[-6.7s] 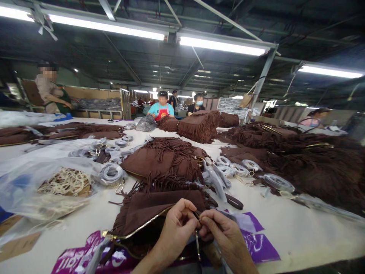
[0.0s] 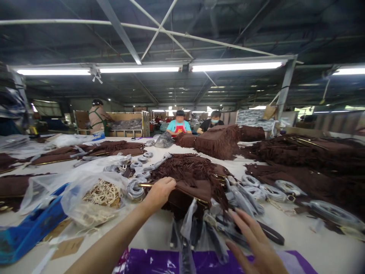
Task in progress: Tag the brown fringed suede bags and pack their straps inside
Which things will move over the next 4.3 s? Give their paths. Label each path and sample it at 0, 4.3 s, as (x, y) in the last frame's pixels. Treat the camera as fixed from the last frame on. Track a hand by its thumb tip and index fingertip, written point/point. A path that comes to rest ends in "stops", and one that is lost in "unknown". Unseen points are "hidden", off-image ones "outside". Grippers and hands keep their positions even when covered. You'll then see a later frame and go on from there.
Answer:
brown fringed suede bag: (185, 190) (187, 226)
kraft paper tag with string: (67, 247) (159, 235)
left hand: (173, 188)/(175, 191) (169, 232)/(169, 220)

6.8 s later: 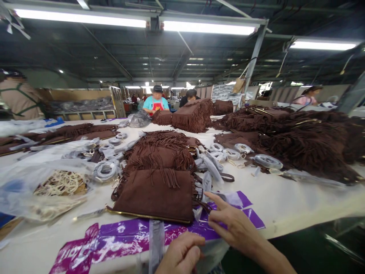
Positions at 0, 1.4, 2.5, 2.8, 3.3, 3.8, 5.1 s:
kraft paper tag with string: hidden hidden hidden hidden (201, 253) (197, 250) (191, 223)
left hand: (201, 251)/(207, 244) (181, 222)/(178, 236) (180, 235)/(182, 249) (173, 232)/(181, 231) (174, 208)/(176, 219) (181, 226)/(183, 231) (179, 220)/(177, 222)
right hand: (213, 222)/(214, 231) (196, 247)/(194, 259) (186, 235)/(186, 247) (185, 234)/(184, 244) (185, 217)/(182, 225) (184, 213)/(187, 225) (197, 220)/(192, 227)

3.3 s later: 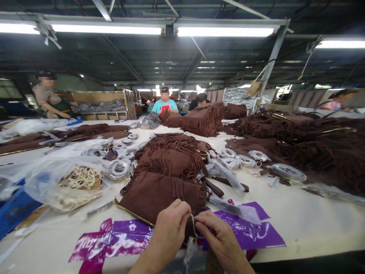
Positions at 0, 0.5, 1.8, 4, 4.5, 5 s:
brown fringed suede bag: (163, 198) (163, 198) (163, 198) (168, 202) (154, 198) hidden
kraft paper tag with string: (213, 262) (209, 257) (203, 229) hidden hidden hidden
left hand: (186, 212)/(188, 223) (192, 230)/(194, 236) (191, 224)/(188, 227) (150, 201)/(147, 205) (138, 230)/(142, 216) (54, 228)/(69, 212)
right hand: (197, 222)/(194, 230) (195, 218)/(198, 230) (209, 226)/(203, 233) (184, 199)/(181, 199) unknown

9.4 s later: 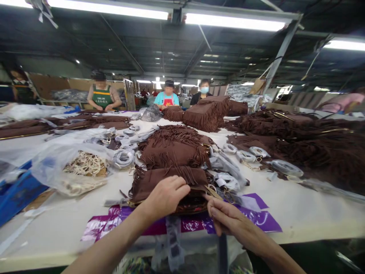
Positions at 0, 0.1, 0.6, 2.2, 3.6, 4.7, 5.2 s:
brown fringed suede bag: (169, 189) (169, 189) (172, 188) (172, 189) (169, 188) (173, 188) (180, 187)
coiled strap in plastic wrap: (227, 183) (227, 183) (227, 183) (227, 183) (227, 183) (227, 183) (212, 161)
left hand: (186, 195)/(186, 197) (191, 207)/(192, 209) (194, 203)/(201, 202) (189, 195)/(193, 192) (190, 193)/(198, 188) (230, 190)/(230, 196) (211, 159)/(213, 161)
right hand: (207, 208)/(213, 221) (208, 208)/(214, 220) (210, 203)/(216, 216) (209, 202)/(211, 209) (201, 197)/(196, 195) (201, 203)/(195, 202) (203, 198)/(198, 201)

